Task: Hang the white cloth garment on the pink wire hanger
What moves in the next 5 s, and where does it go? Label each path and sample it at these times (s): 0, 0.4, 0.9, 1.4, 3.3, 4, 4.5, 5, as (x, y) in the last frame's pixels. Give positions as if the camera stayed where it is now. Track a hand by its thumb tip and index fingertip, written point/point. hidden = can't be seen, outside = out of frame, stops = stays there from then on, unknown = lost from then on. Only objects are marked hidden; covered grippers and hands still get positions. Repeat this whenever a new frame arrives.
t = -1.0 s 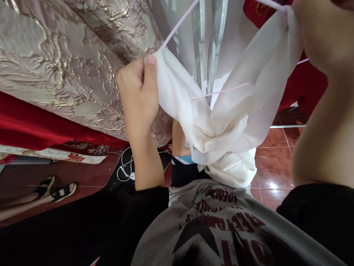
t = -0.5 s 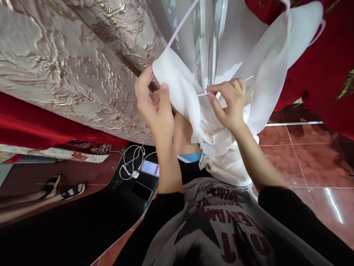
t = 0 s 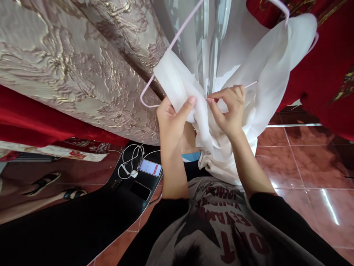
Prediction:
white cloth garment: (218, 140) (215, 139) (214, 135) (220, 132) (219, 135) (208, 134) (207, 135) (207, 131)
pink wire hanger: (224, 61) (222, 65) (213, 63) (223, 58) (213, 64) (228, 58) (230, 59) (221, 61)
left hand: (194, 94)/(183, 91) (113, 100)/(123, 96) (166, 98)/(175, 106) (175, 98)/(181, 104) (172, 99)/(178, 100) (137, 102)/(139, 105) (137, 89)/(149, 103) (149, 60)/(150, 83)
right hand: (209, 100)/(209, 102) (209, 100)/(210, 103) (225, 96)/(218, 89) (239, 105)/(257, 85) unknown

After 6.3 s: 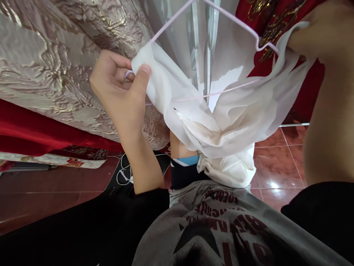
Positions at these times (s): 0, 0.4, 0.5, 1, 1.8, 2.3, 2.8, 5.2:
white cloth garment: (218, 132) (220, 130) (220, 130) (212, 134) (209, 140) (209, 139) (211, 142) (218, 138)
pink wire hanger: (207, 61) (207, 60) (208, 61) (207, 62) (210, 69) stops
left hand: (146, 69)/(138, 73) (149, 69)/(141, 73) (149, 70)/(142, 74) (150, 68)/(147, 75) (176, 109)/(154, 97) (167, 87)/(163, 84) (139, 109)/(144, 98) (158, 101)/(169, 111)
right hand: (289, 49)/(302, 44) (278, 42)/(288, 49) (286, 38)/(291, 46) (248, 95)/(247, 72) (201, 105)/(199, 104) (203, 102)/(206, 105) (199, 104)/(202, 106) unknown

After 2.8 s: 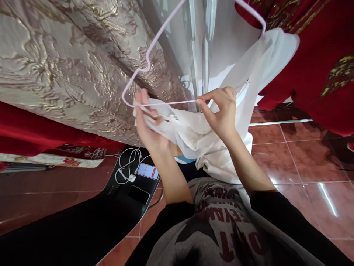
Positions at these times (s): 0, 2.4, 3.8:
white cloth garment: (210, 139) (217, 134) (215, 140)
pink wire hanger: (207, 63) (208, 61) (220, 57)
left hand: (135, 106)/(139, 94) (154, 96)/(166, 107) (165, 97)/(170, 108)

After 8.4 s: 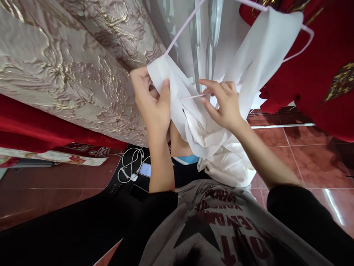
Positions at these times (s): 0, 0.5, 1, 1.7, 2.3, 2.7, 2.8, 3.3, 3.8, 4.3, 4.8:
white cloth garment: (213, 137) (214, 143) (206, 138) (215, 139) (217, 137) (218, 137) (220, 135) (224, 134) (213, 139) (203, 137) (198, 135)
pink wire hanger: (218, 59) (218, 63) (213, 66) (211, 66) (216, 65) (218, 64) (220, 63) (217, 61) (220, 64) (225, 64) (212, 67)
left hand: (167, 77)/(156, 75) (189, 102)/(180, 99) (120, 94)/(118, 85) (154, 100)/(168, 110) (156, 101)/(170, 110) (156, 100)/(170, 110) (157, 100)/(171, 109) (154, 99)/(168, 109) (165, 102)/(176, 110) (142, 96)/(148, 100) (139, 104)/(146, 113)
right hand: (202, 101)/(198, 87) (198, 106)/(198, 104) (197, 104)/(196, 104) (263, 100)/(283, 80) (246, 99)/(244, 104) (264, 81)/(253, 99) (273, 70)/(262, 90) outside/(344, 70) (223, 91)/(220, 98) (222, 97)/(216, 98) (221, 100)/(216, 102)

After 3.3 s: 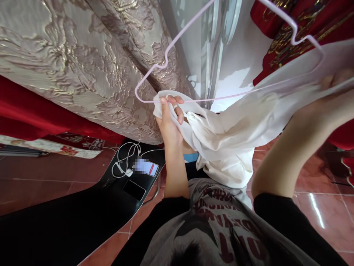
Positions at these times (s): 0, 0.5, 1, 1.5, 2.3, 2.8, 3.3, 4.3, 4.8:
white cloth garment: (230, 134) (217, 138) (208, 136) (203, 133) (211, 136) (219, 135) (223, 135) (226, 133) (230, 134)
pink wire hanger: (230, 61) (233, 64) (237, 64) (224, 66) (235, 63) (226, 57) (225, 58) (228, 59) (231, 55)
left hand: (161, 93)/(175, 104) (173, 97)/(182, 107) (149, 88)/(154, 93) (146, 96)/(152, 107) (186, 59)/(183, 76) (172, 61)/(163, 79) (166, 61)/(163, 67) (174, 66)/(167, 69) (169, 66)/(162, 67)
right hand: outside/(350, 81) (233, 91)/(227, 98) (232, 97)/(223, 98) (230, 100)/(222, 102) (233, 98)/(226, 100) (276, 88)/(282, 83) (318, 55)/(343, 39) (305, 62)/(299, 43) unknown

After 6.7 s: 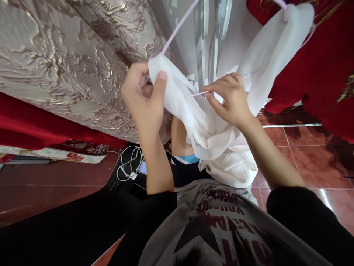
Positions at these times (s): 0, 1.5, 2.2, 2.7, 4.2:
white cloth garment: (218, 134) (219, 139) (215, 140) (223, 132) (230, 131)
pink wire hanger: (221, 53) (230, 58) (225, 61) (224, 60) (228, 54)
left hand: (162, 71)/(159, 70) (173, 79)/(170, 76) unknown
right hand: (210, 94)/(203, 90) (208, 96)/(214, 105) (205, 97)/(211, 104) (272, 86)/(288, 69) unknown

